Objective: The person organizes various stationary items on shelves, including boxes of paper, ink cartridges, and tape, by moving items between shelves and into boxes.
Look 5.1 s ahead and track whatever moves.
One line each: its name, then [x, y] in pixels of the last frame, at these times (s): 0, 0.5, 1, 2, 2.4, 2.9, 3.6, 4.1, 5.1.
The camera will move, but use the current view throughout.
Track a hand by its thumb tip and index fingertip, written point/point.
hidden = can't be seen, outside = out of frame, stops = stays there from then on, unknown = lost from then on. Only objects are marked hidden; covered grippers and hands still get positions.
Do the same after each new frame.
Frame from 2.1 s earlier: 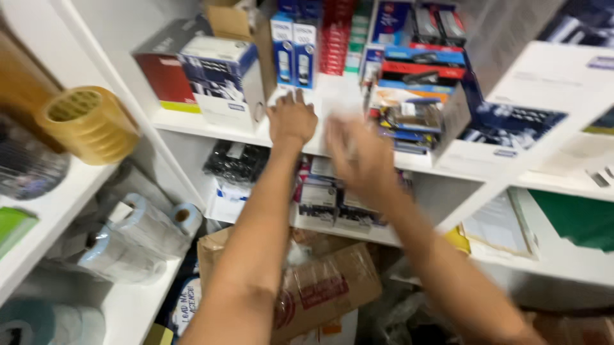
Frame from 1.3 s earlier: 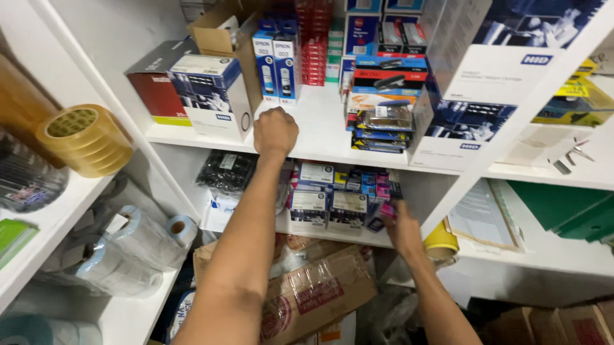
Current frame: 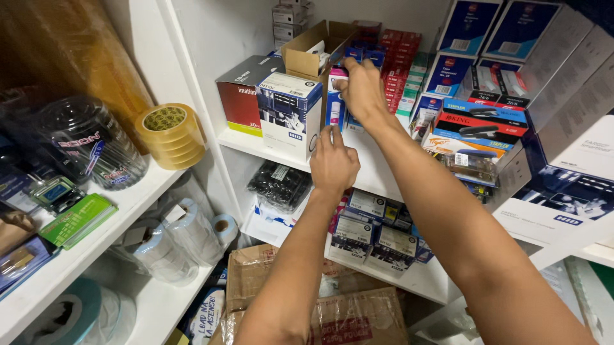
magenta Epson 664 ink box: hidden hidden hidden [439, 239] [436, 247] [461, 257] [465, 255] [427, 261] [479, 263]
left hand: [346, 150]/[335, 125] [353, 148]/[339, 124] [354, 151]/[340, 134] [357, 152]/[351, 146] [357, 152]/[352, 146] [355, 151]/[350, 145] stops
right hand: [343, 79]/[342, 62] [343, 92]/[347, 55] [350, 143]/[359, 103] [428, 264]/[441, 240] [430, 257]/[443, 248] [457, 264]/[479, 249] [471, 255]/[488, 244] [431, 260]/[436, 249] [480, 265]/[493, 257]

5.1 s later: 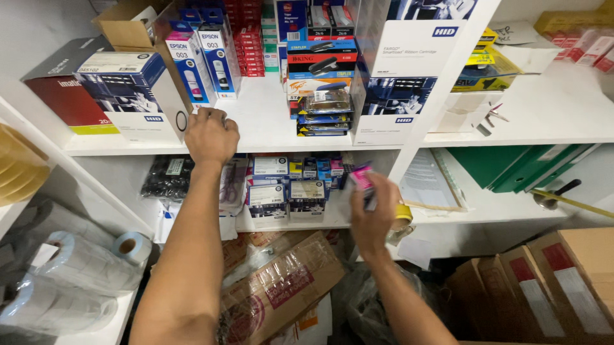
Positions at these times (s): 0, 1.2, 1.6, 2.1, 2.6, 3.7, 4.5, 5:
magenta Epson 664 ink box: [361, 184] [272, 136] [218, 71] [208, 69] [201, 61] stops
cyan Epson 664 ink box: [324, 175] hidden hidden hidden hidden [338, 184] [238, 106] [185, 80]
left hand: [227, 122]/[224, 119] [227, 122]/[224, 113] [227, 123]/[219, 116] [233, 120]/[223, 102] [235, 119]/[231, 113] [235, 118]/[230, 111] [192, 135]/[199, 126] [195, 150]/[194, 123]
right hand: [360, 184]/[365, 175] [273, 126]/[282, 103] [211, 56]/[219, 42] [198, 57]/[208, 43] [312, 194]/[300, 191] [338, 191]/[348, 172] [242, 98]/[255, 50] [182, 62]/[179, 27]

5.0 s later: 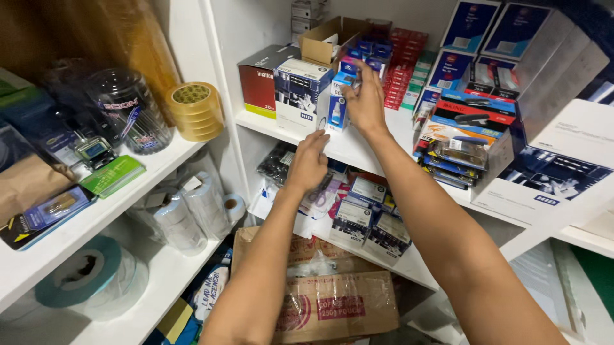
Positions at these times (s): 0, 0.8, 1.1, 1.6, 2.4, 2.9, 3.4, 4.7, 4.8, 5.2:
magenta Epson 664 ink box: hidden hidden [432, 218] [431, 221] [428, 243] [371, 107] [360, 104] [354, 103] stops
left hand: [319, 157]/[328, 135] [363, 147]/[353, 135] [363, 148]/[354, 139] [363, 152]/[355, 138] [364, 148]/[364, 131] [354, 146]/[350, 144] [357, 144]/[353, 138] [360, 146]/[360, 139] stops
right hand: [344, 86]/[355, 60] [408, 224]/[399, 215] [423, 234]/[428, 227] [423, 232]/[433, 217] [424, 242]/[442, 226] [367, 92]/[380, 75] [355, 92]/[366, 78] [423, 229]/[421, 220] [424, 222]/[429, 210] [416, 217]/[422, 203]

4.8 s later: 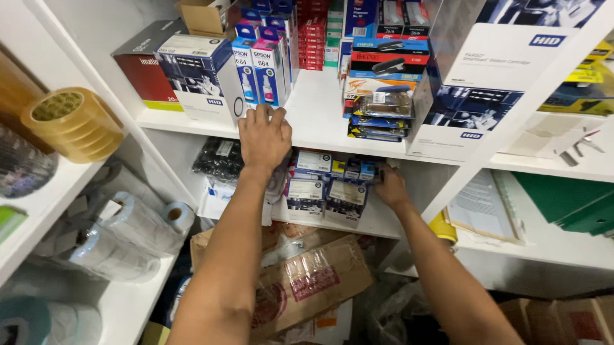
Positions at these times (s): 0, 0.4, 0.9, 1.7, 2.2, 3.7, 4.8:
cyan Epson 664 ink box: [367, 171] [368, 172] [371, 194] [250, 84] [243, 86] [238, 85] [238, 85]
black Epson 664 ink box: [352, 170] [352, 170] hidden hidden hidden [354, 168] [264, 88]
left hand: [283, 121]/[282, 114] [281, 120]/[280, 112] [275, 124]/[272, 113] [233, 118]/[173, 98] [242, 119]/[172, 95] [247, 119]/[176, 101] [243, 116]/[182, 102]
right hand: [373, 180]/[376, 166] [365, 176]/[369, 160] [367, 193]/[386, 173] [245, 76]/[251, 44] [237, 80]/[245, 38] [355, 172]/[361, 161] [261, 74]/[269, 44]

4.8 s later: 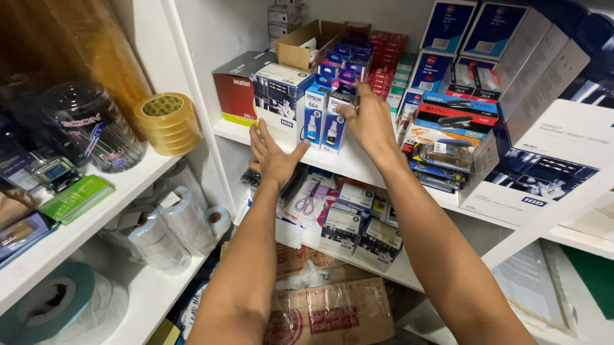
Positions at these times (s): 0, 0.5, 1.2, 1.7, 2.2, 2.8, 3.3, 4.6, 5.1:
yellow Epson 664 ink box: [380, 205] [380, 205] [378, 206] [398, 209] [389, 191] [374, 101] [374, 87] [384, 89] [384, 89]
small white and navy HID ribbon box: [380, 242] [380, 242] [380, 242] [380, 242] [380, 242] [380, 242] [380, 242] [381, 242] [420, 250]
right hand: [338, 109]/[351, 86] [342, 205]/[342, 199] [371, 209]/[380, 205] [402, 218]/[408, 206] [392, 196]/[415, 171] [376, 94]/[393, 73] [377, 78]/[390, 61] [384, 257]/[402, 235] [415, 256]/[445, 229]

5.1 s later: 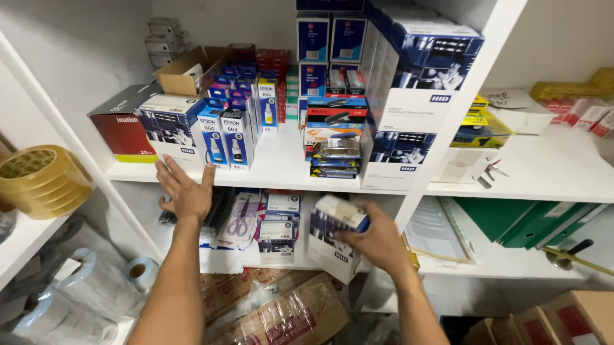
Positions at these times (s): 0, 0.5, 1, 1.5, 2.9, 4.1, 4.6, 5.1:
small white and navy HID ribbon box: [338, 235] [330, 169] [297, 153] [287, 158] [120, 31] [137, 55] [126, 59] [126, 59]
small white and navy HID ribbon box: [276, 239] [276, 239] [276, 239] [276, 239] [276, 239] [276, 239] [276, 239] [267, 249]
left hand: [212, 165]/[167, 159] [292, 199]/[265, 174] [306, 197]/[267, 152] [296, 204]/[241, 158] [158, 68]/[79, 45] [177, 92]/[119, 88] [198, 194]/[169, 185] [276, 300]/[242, 264]
right hand: [335, 241]/[354, 210] [328, 177]/[369, 145] [288, 162]/[325, 132] [280, 196]/[336, 142] [319, 221]/[330, 185] [321, 238]/[320, 217] [285, 250]/[288, 229] [274, 261]/[276, 237]

